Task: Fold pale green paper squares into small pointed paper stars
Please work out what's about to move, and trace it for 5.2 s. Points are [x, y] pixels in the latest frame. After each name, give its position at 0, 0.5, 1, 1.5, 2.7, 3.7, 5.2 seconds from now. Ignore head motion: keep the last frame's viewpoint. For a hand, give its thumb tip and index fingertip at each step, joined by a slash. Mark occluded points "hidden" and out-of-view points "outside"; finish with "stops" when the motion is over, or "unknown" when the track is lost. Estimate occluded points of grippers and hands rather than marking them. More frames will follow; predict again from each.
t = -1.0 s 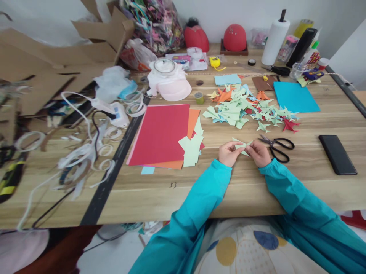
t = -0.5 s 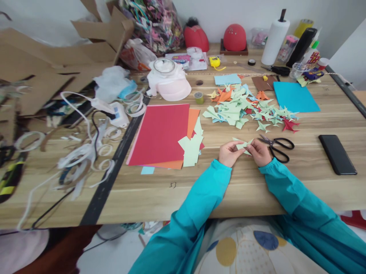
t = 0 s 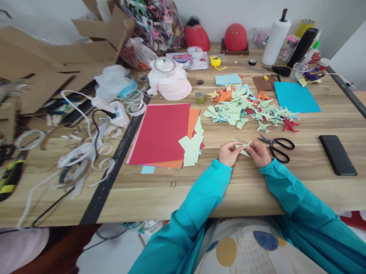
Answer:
pale green paper star: [245, 148] [245, 148] [244, 149] [245, 150] [245, 147] [247, 142] [253, 147]
left hand: [245, 147]/[243, 145] [246, 148]/[244, 145] [247, 149]/[243, 145] [247, 152]/[245, 147] [246, 148]/[244, 138] [244, 149]/[249, 147] [247, 153]/[251, 152]

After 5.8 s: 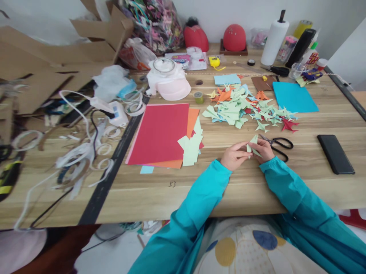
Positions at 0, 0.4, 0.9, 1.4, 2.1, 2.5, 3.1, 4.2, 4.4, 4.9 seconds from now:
left hand: [250, 157]/[253, 155] [249, 151]/[251, 150] [247, 152]/[251, 150] [248, 151]/[250, 148] [245, 145]/[242, 146] [246, 145]/[241, 147] [244, 145]/[238, 144] [247, 149]/[242, 146] [246, 149]/[244, 146] [247, 150]/[244, 144]
right hand: [249, 144]/[249, 144] [249, 143]/[249, 145] [249, 144]/[251, 146] [249, 146]/[250, 148] [247, 148]/[248, 150] stops

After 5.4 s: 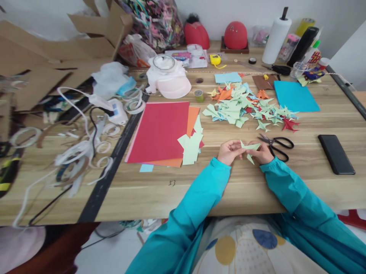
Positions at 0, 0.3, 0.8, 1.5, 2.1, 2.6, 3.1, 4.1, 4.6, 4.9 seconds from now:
pale green paper star: [249, 149] [249, 150] [250, 153] [251, 152] [247, 152] [247, 150] [249, 150] [242, 142] [240, 143] [240, 145]
left hand: [247, 150]/[243, 144] [247, 151]/[244, 144] [245, 154]/[247, 145] [247, 152]/[243, 147] [239, 141]/[241, 151] [245, 148]/[242, 154] [243, 146]/[242, 155] [240, 144]/[236, 145] [242, 147]/[236, 146] [244, 149]/[239, 146]
right hand: [245, 151]/[246, 150] [245, 152]/[246, 150] [250, 155]/[248, 155] [247, 153]/[246, 153] [244, 156]/[245, 156] [245, 152]/[245, 154] [246, 153]/[246, 154] [244, 149]/[244, 146] [241, 151]/[243, 155] [241, 152]/[245, 158]

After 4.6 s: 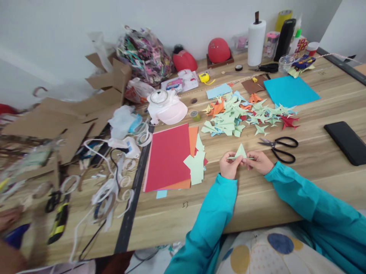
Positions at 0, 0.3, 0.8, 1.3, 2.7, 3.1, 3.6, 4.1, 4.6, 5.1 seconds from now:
left hand: [243, 156]/[238, 155] [245, 158]/[240, 155] [245, 157]/[242, 156] [244, 157]/[242, 156] [243, 157]/[244, 151] [243, 156]/[244, 151] [241, 154]/[238, 147] [243, 159]/[240, 148] [243, 158]/[242, 149] [244, 159]/[243, 149]
right hand: [243, 161]/[246, 164] [243, 162]/[248, 166] [244, 162]/[250, 166] [245, 158]/[248, 163] [248, 151]/[250, 151] [245, 157]/[247, 153] [245, 158]/[244, 159] [247, 158]/[246, 156] [247, 156]/[247, 153] [247, 156]/[248, 154]

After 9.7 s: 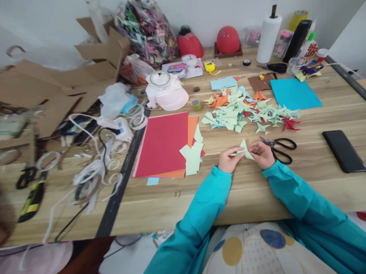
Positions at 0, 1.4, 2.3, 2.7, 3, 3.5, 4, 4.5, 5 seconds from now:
right hand: [247, 154]/[249, 149] [245, 154]/[246, 157] [245, 155]/[247, 160] [244, 157]/[245, 162] [242, 159]/[245, 163] [242, 160]/[243, 164] [241, 162]/[247, 166] [240, 162]/[243, 164] [240, 159]/[244, 161]

